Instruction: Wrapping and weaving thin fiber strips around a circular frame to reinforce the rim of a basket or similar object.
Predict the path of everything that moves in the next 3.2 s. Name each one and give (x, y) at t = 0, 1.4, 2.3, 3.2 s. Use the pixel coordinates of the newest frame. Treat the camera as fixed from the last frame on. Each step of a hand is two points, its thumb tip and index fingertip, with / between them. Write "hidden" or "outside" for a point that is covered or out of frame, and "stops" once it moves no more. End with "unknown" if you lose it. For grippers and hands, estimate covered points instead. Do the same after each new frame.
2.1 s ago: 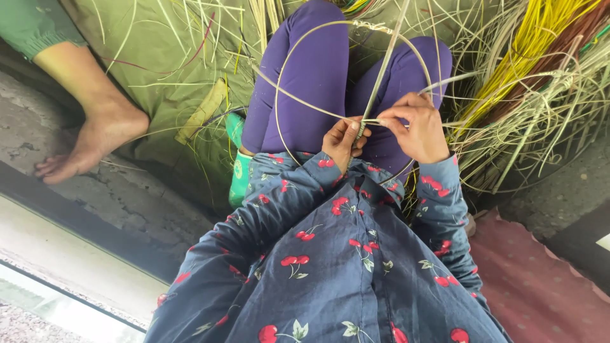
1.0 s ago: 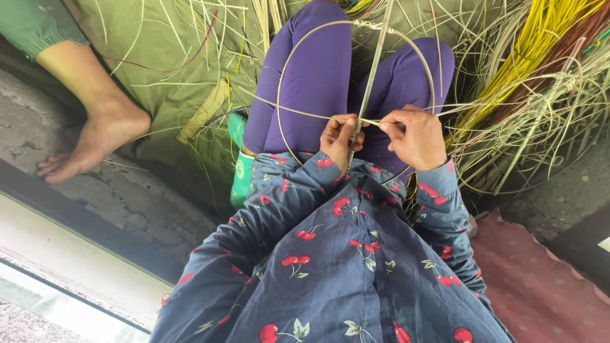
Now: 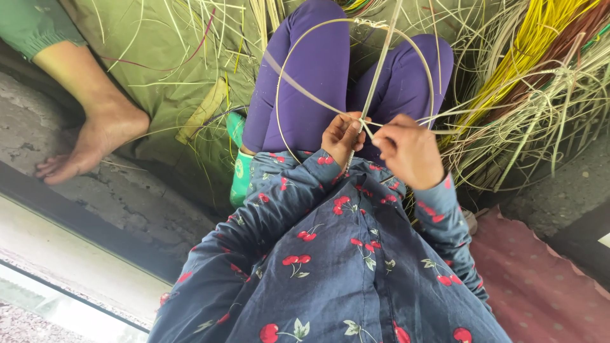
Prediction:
long straight cane stick: (377, 74) (386, 76) (390, 72) (399, 80)
flat pale binding strip: (419, 121) (408, 93) (437, 105) (409, 80)
left hand: (357, 122)/(359, 116) (359, 125)/(367, 127) (360, 128)/(364, 123) (366, 131)/(369, 127)
right hand: (377, 139)/(378, 144) (362, 100)/(364, 89) (491, 107)/(493, 103) (416, 74)/(410, 66)

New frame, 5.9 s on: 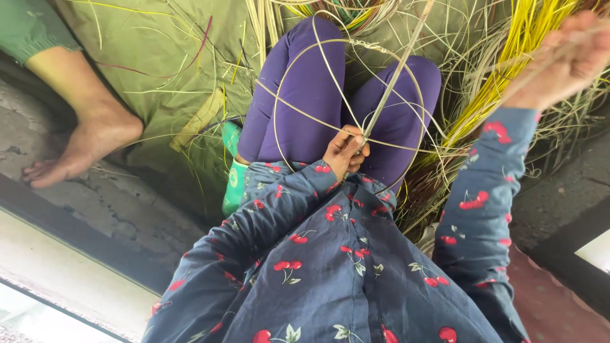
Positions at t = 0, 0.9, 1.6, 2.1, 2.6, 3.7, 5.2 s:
long straight cane stick: (393, 86) (385, 86) (382, 86) (373, 88) (376, 84) (357, 84) (411, 113)
thin rattan cross rod: (362, 139) (358, 136) (357, 136) (353, 133) (357, 132) (350, 127) (386, 149)
flat pale binding strip: (477, 76) (415, 102) (406, 82) (449, 141) (446, 120) (452, 106) (427, 150)
left hand: (359, 138)/(360, 136) (356, 135)/(358, 134) (355, 135)/(355, 133) (351, 133)/(351, 133) (353, 130)/(355, 128) (343, 127)/(348, 125) (385, 148)/(389, 145)
right hand: (585, 30)/(600, 24) (461, 39)/(484, 21) (424, 52)/(419, 55) (581, 155)/(584, 130) (584, 125)/(588, 109) (597, 133)/(594, 110) (400, 159)/(403, 154)

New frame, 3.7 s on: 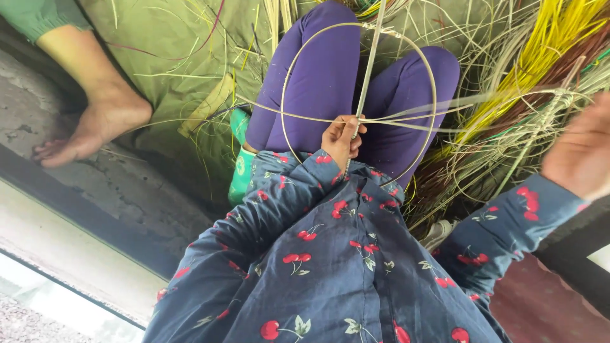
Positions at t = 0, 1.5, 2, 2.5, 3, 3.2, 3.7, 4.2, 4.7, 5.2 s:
long straight cane stick: (368, 76) (424, 107) (428, 114) (434, 120) (439, 120) (439, 121) (445, 122) (428, 110) (394, 104) (404, 104)
thin rattan cross rod: (360, 121) (396, 144) (400, 153) (404, 156) (409, 158) (407, 159) (413, 165) (401, 150) (382, 139) (384, 143)
flat pale binding strip: (467, 100) (440, 145) (455, 160) (456, 160) (494, 151) (488, 150) (476, 123) (471, 99) (485, 138) (443, 124)
left hand: (353, 120)/(359, 119) (395, 143)/(400, 140) (397, 153)/(403, 149) (409, 155)/(407, 157) (410, 156)/(411, 158) (407, 161)/(409, 157) (408, 167)/(409, 156) (402, 153)/(402, 147) (382, 141)/(379, 137) (392, 139)/(388, 142)
right hand: outside (411, 155)/(414, 149) (428, 152)/(426, 160) (423, 169)/(427, 167) (429, 161)/(435, 169) (428, 156)/(428, 163) (418, 140)/(416, 143) (419, 137)/(421, 126) (547, 151)/(562, 145) (408, 136)/(409, 128)

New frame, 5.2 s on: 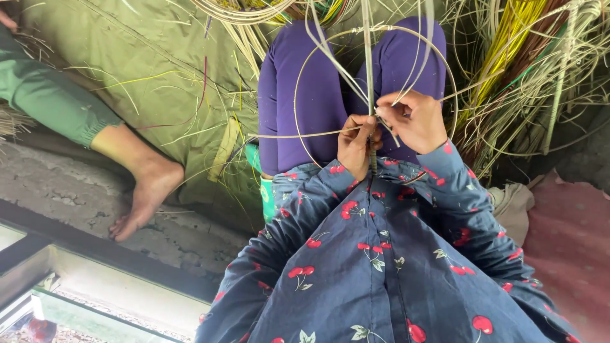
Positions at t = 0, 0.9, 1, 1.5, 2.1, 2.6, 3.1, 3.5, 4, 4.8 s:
long straight cane stick: (370, 81) (359, 83) (362, 83) (361, 83) (356, 85) (366, 82) (379, 78) (376, 81) (378, 77) (357, 82)
flat pale binding strip: (412, 84) (446, 66) (456, 89) (452, 87) (452, 69) (443, 83) (442, 73) (395, 80) (369, 83) (416, 61)
left hand: (373, 119)/(371, 122) (361, 117)/(361, 120) (363, 116)/(364, 121) (362, 117)/(362, 122) (361, 116)/(361, 123) (364, 116)/(369, 120) (370, 124)/(374, 127) (374, 122)/(375, 121) (375, 121)/(376, 115) (361, 114)/(365, 117)
right hand: (383, 110)/(380, 102) (582, 19)/(559, 13) (547, 21)/(532, 19) (602, 55)/(599, 57) (521, 60)/(530, 50) (379, 114)/(374, 106) (382, 100)/(381, 103) (375, 91)/(377, 80) (377, 110)/(370, 111) (389, 99)/(394, 96)

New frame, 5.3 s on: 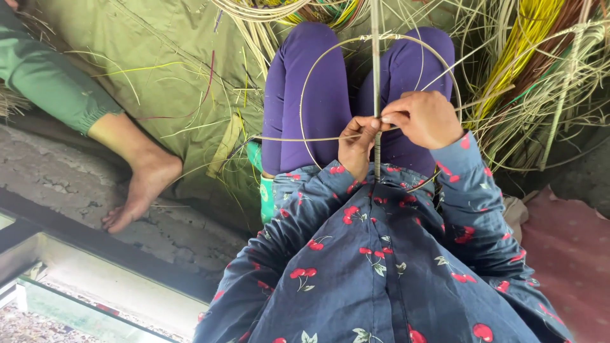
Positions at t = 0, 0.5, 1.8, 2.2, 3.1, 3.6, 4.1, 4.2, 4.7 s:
long straight cane stick: (376, 84) (495, 106) (352, 57) (366, 61) (396, 60) (385, 62) (369, 68) (368, 68) (375, 66)
thin rattan cross rod: (376, 132) (439, 163) (358, 115) (364, 117) (379, 123) (373, 119) (365, 118) (365, 118) (370, 120)
flat pale binding strip: (434, 81) (442, 123) (444, 47) (425, 67) (382, 82) (383, 60) (424, 42) (431, 45) (421, 56)
left hand: (377, 122)/(378, 124) (443, 154)/(447, 149) (351, 103)/(358, 104) (363, 105)/(366, 105) (380, 112)/(386, 108) (373, 112)/(378, 107) (362, 102)/(370, 101) (364, 102)/(370, 102) (369, 102)/(374, 99)
right hand: (388, 116)/(386, 118) (442, 116)/(438, 107) outside (396, 97)/(410, 102) (374, 83)/(371, 79) (362, 108)/(361, 99) (558, 13)/outside (483, 34)/(485, 21) (374, 92)/(375, 85)

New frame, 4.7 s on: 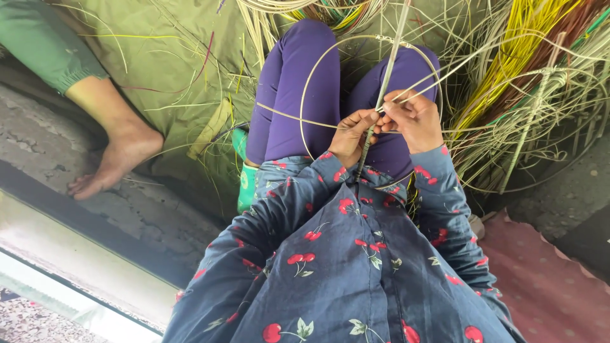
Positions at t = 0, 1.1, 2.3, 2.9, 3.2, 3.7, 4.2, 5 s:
long straight cane stick: (386, 81) (402, 80) (394, 83) (399, 85) (403, 87) (397, 86) (411, 87) (406, 83)
thin rattan cross rod: (372, 131) (380, 136) (379, 132) (382, 132) (384, 135) (383, 132) (387, 138) (379, 132)
flat pale binding strip: (434, 80) (400, 77) (436, 81) (449, 93) (446, 94) (444, 91) (417, 84) (391, 71)
left hand: (375, 114)/(378, 112) (382, 122)/(386, 118) (379, 120)/(379, 112) (385, 117)/(388, 109) (386, 115)/(390, 114) (385, 111)/(387, 114) (393, 120)/(394, 121) (384, 117)/(389, 112)
right hand: (384, 104)/(386, 99) (401, 83)/(410, 77) (380, 106)/(385, 100) (398, 110)/(396, 106) (405, 112)/(399, 112) (403, 105)/(402, 101) (387, 94)/(392, 89) (383, 109)/(386, 99)

